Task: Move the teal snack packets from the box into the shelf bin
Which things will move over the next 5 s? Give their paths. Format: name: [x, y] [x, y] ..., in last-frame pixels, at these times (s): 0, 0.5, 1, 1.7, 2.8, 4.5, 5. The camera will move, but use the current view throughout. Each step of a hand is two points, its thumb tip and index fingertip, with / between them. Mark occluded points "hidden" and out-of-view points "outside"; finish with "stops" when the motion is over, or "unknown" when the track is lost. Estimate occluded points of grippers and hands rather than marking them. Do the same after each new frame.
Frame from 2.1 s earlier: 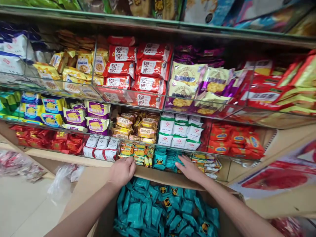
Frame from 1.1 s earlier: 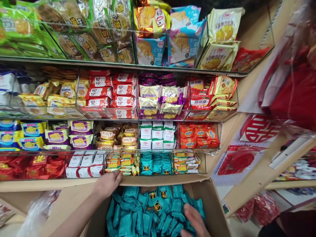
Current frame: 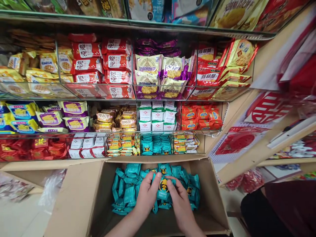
teal snack packet: [163, 188] [162, 197] [161, 188] [162, 188] hidden hidden hidden
left hand: [162, 175]/[162, 183] [157, 180]/[159, 189] [153, 176]/[155, 183] [162, 174]/[158, 177] [116, 152]/[116, 158] [130, 187]/[139, 182] [139, 211]/[144, 212]

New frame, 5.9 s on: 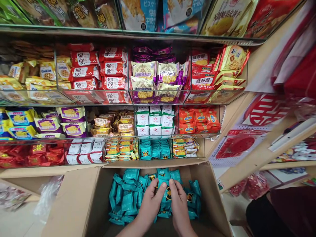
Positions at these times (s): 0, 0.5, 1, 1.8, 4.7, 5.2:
teal snack packet: [167, 194] [161, 205] [167, 192] [162, 202] hidden hidden
teal snack packet: [191, 199] [191, 199] [191, 199] [191, 199] [191, 199] [182, 195]
left hand: [165, 184]/[165, 180] [161, 183]/[157, 194] [167, 190]/[166, 187] [159, 194]/[158, 192] [140, 206]/[153, 201] unknown
right hand: [170, 181]/[167, 181] [166, 186]/[165, 197] [173, 182]/[170, 189] [166, 200]/[166, 193] [200, 192]/[198, 180] [184, 197]/[180, 182]

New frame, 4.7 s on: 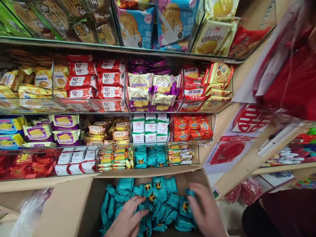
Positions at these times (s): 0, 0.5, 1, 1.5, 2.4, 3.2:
teal snack packet: [185, 207] [179, 207] [186, 213] [165, 210] [160, 214] [161, 215]
right hand: [197, 203]/[194, 189] [182, 209]/[178, 192] [187, 206]/[183, 205] [172, 196]/[172, 204] [170, 201]/[168, 208] [172, 200]/[167, 201]

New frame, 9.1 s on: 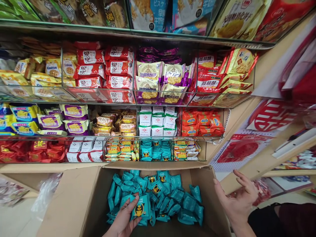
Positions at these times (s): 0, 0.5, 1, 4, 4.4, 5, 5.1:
teal snack packet: [141, 208] [156, 196] [160, 198] hidden hidden hidden hidden
teal snack packet: hidden hidden hidden [123, 181] [144, 197] [163, 186] [162, 188]
left hand: [139, 197]/[136, 195] [153, 182]/[154, 182] [154, 180]/[160, 185] [121, 181]/[123, 179] [142, 192]/[140, 189] [155, 174]/[155, 177] [154, 175]/[155, 179]
right hand: [213, 180]/[234, 180] [174, 186]/[172, 188] [169, 187]/[164, 194] unknown

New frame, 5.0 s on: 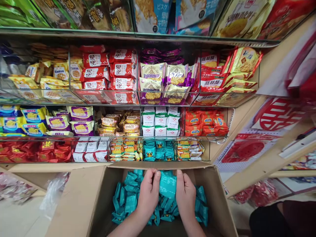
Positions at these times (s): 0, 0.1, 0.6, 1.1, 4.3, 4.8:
teal snack packet: [167, 185] [167, 187] [163, 185] [163, 204] hidden hidden
left hand: [160, 173]/[160, 176] [159, 174]/[160, 178] [157, 173]/[164, 175] [163, 181]/[170, 180] [118, 157]/[117, 163] [173, 202]/[179, 180]
right hand: [179, 173]/[178, 185] [178, 174]/[178, 187] [168, 187]/[171, 200] [173, 195]/[173, 189] [177, 193]/[179, 178] unknown

